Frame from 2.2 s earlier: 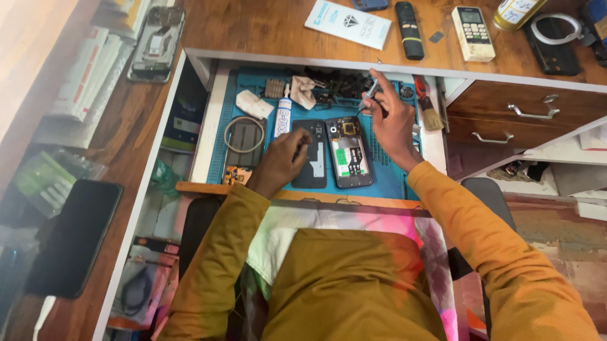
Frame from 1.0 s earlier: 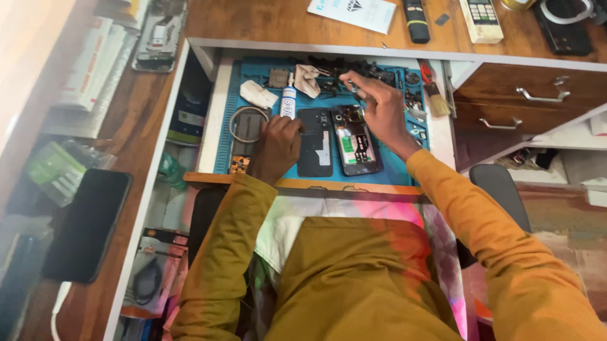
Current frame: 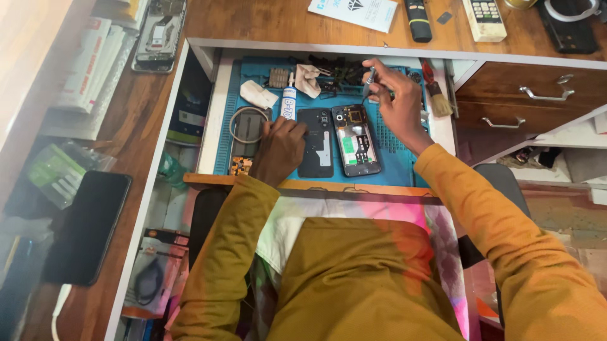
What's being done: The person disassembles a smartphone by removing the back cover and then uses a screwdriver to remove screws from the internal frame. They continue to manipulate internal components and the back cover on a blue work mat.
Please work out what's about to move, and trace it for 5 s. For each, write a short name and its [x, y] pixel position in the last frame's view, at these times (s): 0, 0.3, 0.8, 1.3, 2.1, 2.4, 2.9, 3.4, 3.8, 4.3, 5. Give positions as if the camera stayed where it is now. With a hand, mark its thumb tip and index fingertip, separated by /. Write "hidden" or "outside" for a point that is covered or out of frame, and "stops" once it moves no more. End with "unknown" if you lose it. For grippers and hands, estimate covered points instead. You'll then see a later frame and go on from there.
small silver precision screwdriver: [368, 83] [368, 77] [364, 85] [372, 75] [374, 72] [369, 77] [373, 72] [369, 82] [374, 78] [372, 77] [378, 76]
left hand: [301, 137]/[304, 131] [302, 138]/[305, 132] [310, 136]/[315, 131] [365, 187]/[350, 190] [380, 148]/[366, 154] [373, 136]/[364, 143] [373, 137]/[359, 147] [364, 110]/[357, 113] [371, 90]/[377, 82] [375, 79]/[376, 66] [352, 101]/[341, 104]
right hand: [371, 80]/[366, 60] [358, 80]/[363, 57] [368, 79]/[363, 61] [368, 76]/[373, 52] [368, 75]/[375, 53] [371, 80]/[370, 61] [367, 77]/[373, 55] [383, 82]/[372, 58] [396, 85]/[373, 57] [395, 86]/[369, 58] [394, 76]/[381, 50]

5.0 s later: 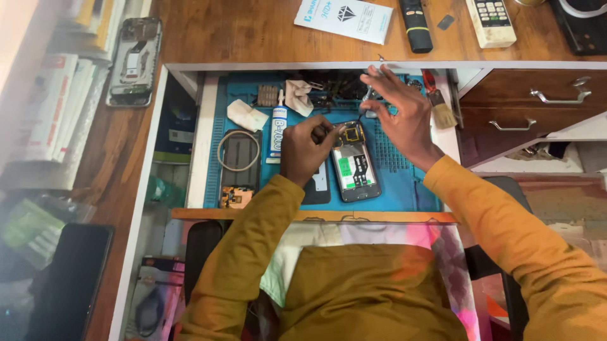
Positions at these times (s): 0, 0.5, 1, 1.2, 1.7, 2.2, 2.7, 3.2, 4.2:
small silver precision screwdriver: [366, 100] [362, 108] [361, 106] [361, 106] [361, 107] [361, 105] [360, 107] [362, 100] [371, 123]
left hand: [341, 128]/[329, 131] [337, 139]/[326, 140] [336, 144]/[328, 145] [337, 144]/[328, 144] [339, 145]/[330, 144] [339, 146]/[332, 144] [340, 145]/[332, 144] [341, 144]/[335, 137] [349, 126]/[348, 117]
right hand: [383, 99]/[366, 74] [375, 107]/[361, 82] [374, 104]/[362, 80] [368, 106]/[362, 79] [371, 103]/[361, 79] [370, 104]/[361, 79] [369, 104]/[361, 79] [360, 106]/[365, 71] [368, 132]/[375, 98]

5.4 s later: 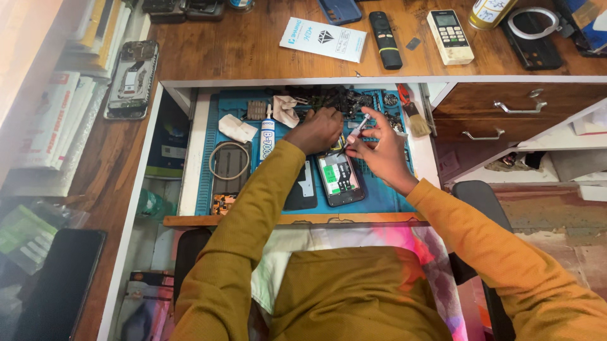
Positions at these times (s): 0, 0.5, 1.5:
small silver precision screwdriver: [357, 131] [361, 134] [378, 176]
left hand: [341, 129]/[336, 123] [328, 143]/[325, 134] [324, 195]/[319, 181]
right hand: [351, 140]/[361, 109] [356, 140]/[366, 111] [372, 183]/[387, 149]

